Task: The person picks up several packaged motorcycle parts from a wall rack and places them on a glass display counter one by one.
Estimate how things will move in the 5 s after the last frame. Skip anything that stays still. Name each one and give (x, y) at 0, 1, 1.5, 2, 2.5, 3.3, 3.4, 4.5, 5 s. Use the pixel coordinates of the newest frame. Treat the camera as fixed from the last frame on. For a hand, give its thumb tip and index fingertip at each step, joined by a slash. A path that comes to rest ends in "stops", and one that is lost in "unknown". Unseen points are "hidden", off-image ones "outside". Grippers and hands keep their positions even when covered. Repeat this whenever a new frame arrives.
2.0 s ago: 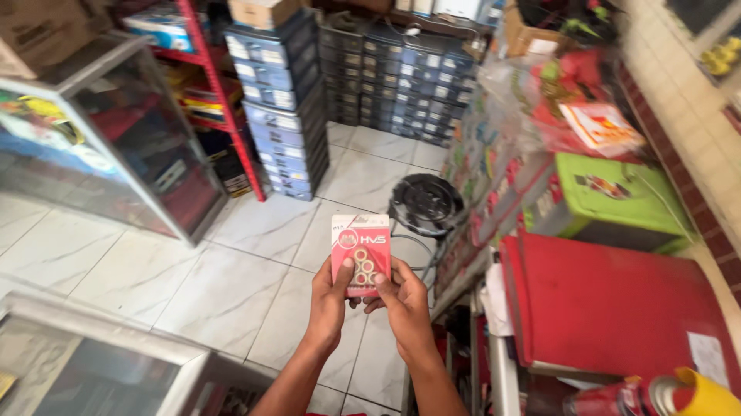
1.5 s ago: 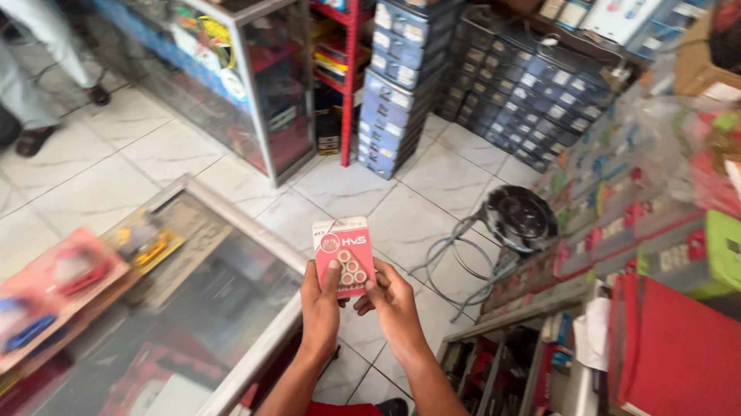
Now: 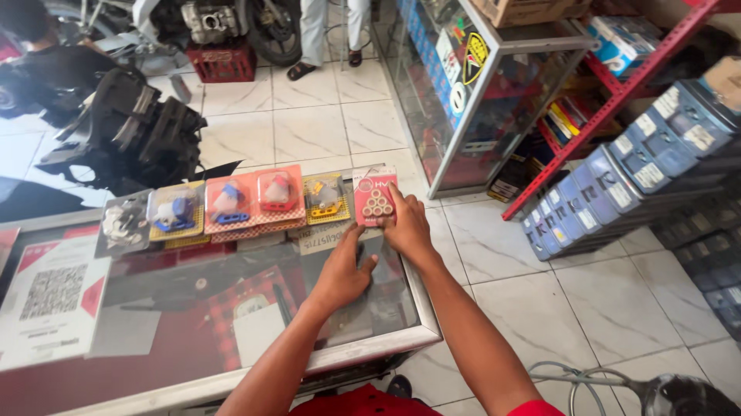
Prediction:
pink HVS roller weight pack: (375, 196) (379, 188) (389, 181) (389, 181) (389, 181) hidden hidden hidden hidden
left hand: (375, 257)/(362, 223) (357, 228)/(355, 200) (387, 249)/(388, 218) (469, 334)/(490, 312) outside outside outside unknown
right hand: (380, 222)/(391, 183) (385, 208)/(391, 182) (405, 228)/(412, 200) (493, 340)/(512, 319) outside outside outside unknown

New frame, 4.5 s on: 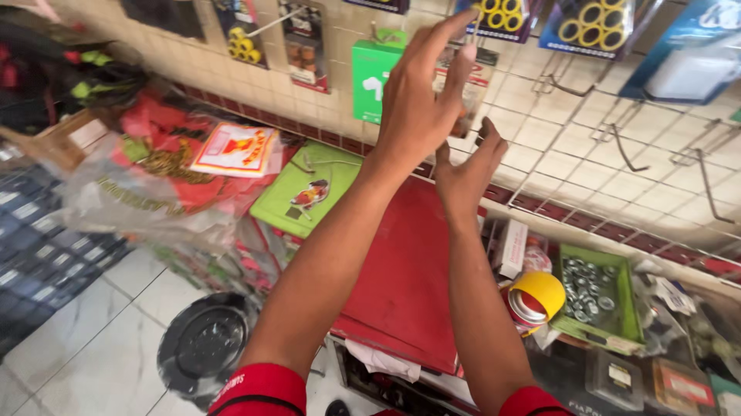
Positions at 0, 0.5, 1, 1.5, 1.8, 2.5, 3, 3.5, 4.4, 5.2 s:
beige blister pack of orange rollers: (465, 88) (465, 88) (459, 107) (456, 119) (454, 126) (466, 102) (473, 95) (476, 92) (460, 151) (394, 259)
left hand: (472, 53)/(469, 13) (492, 24)/outside (494, 30)/(507, 6) (496, 32)/(511, 8) (498, 36)/(510, 16) (459, 50)/(518, 9) (479, 37)/(518, 10) (488, 38)/(514, 23) (461, 196)/(453, 170) (430, 311)/(422, 294)
right hand: (443, 144)/(487, 118) (440, 143)/(477, 125) (445, 141)/(466, 125) (463, 156)/(474, 140) (461, 165)/(474, 146) (489, 143)/(498, 120) (507, 134)/(513, 113) (508, 134)/(516, 109) (476, 202)/(482, 184) (439, 313)/(433, 298)

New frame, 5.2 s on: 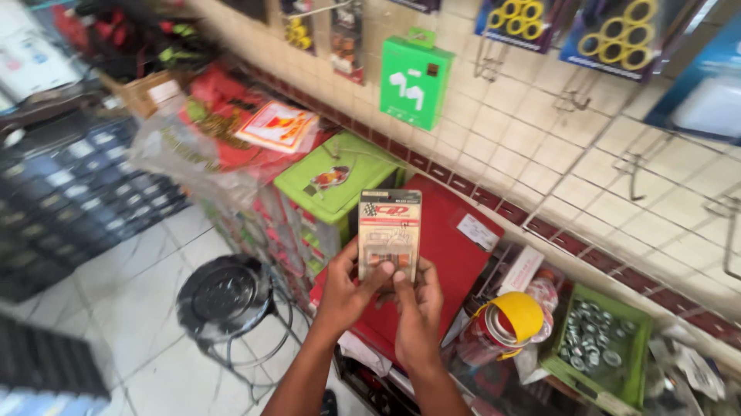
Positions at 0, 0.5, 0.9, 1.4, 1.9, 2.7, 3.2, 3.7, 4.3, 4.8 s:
beige blister pack of orange rollers: (389, 236) (344, 305) (271, 408) outside outside hidden hidden hidden hidden hidden
left hand: (389, 265)/(388, 250) (361, 351)/(356, 336) outside outside unknown
right hand: (401, 273)/(401, 260) (375, 344)/(369, 326) outside outside outside unknown

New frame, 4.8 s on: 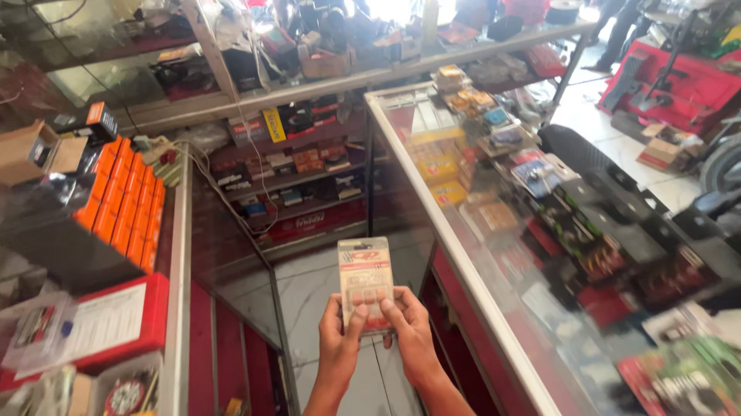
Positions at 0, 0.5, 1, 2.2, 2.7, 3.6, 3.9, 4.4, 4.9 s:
beige blister pack of orange rollers: (367, 284) (362, 215) (355, 151) (405, 103) (411, 105) (419, 109) (419, 109) (419, 109) hidden
left hand: (362, 306)/(362, 303) (355, 229)/(359, 233) (346, 160)/(353, 163) (399, 114)/(403, 100) (407, 115)/(411, 101) (409, 117)/(412, 98) (408, 115)/(411, 99) (418, 193)/(437, 188) (369, 301)/(391, 308)
right hand: (386, 301)/(379, 296) (378, 226)/(372, 227) (361, 170)/(373, 156) (389, 118)/(410, 111) (394, 120)/(418, 111) (401, 126)/(420, 115) (401, 138)/(419, 130) (413, 197)/(429, 196) (363, 310)/(378, 327)

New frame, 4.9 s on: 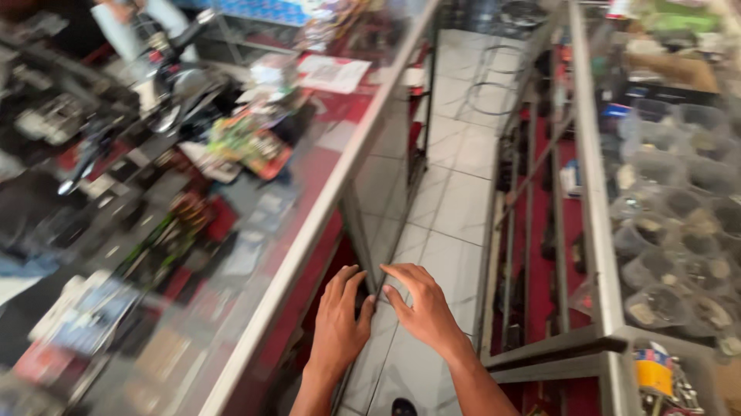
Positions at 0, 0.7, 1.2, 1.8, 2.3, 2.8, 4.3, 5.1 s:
left hand: (371, 297)/(361, 271) (474, 189)/(475, 167) (492, 117)/(494, 99) (530, 42)/(532, 28) (540, 11)/outside outside outside outside
right hand: (385, 288)/(382, 267) (485, 184)/(490, 171) (501, 111)/(510, 101) (540, 36)/(544, 30) (551, 9)/(555, 5) outside outside outside

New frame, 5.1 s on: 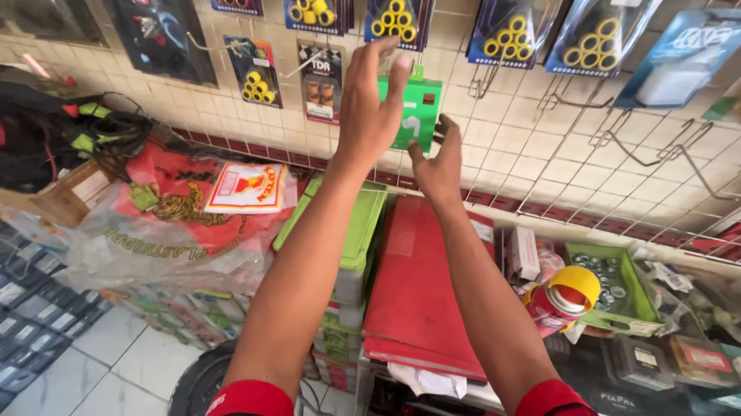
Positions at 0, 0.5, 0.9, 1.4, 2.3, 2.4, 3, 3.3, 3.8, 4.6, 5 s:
green earbuds box: (411, 113) (404, 122) (404, 140) (404, 133) (410, 136) (410, 138) (424, 212) (438, 258) (566, 367) outside outside
left hand: (404, 64)/(394, 46) (422, 62)/(406, 76) (424, 62)/(405, 64) (427, 59)/(413, 64) (425, 72)/(425, 81) (425, 75)/(426, 82) (400, 214)/(396, 190) (408, 257)/(407, 235) (588, 388)/(578, 349) outside outside
right hand: (412, 142)/(441, 114) (411, 136)/(424, 125) (428, 148)/(431, 136) (434, 141)/(437, 126) (443, 148)/(447, 129) (444, 149)/(448, 130) (431, 221)/(436, 207) (430, 266)/(444, 250) (603, 402)/(623, 384) outside outside

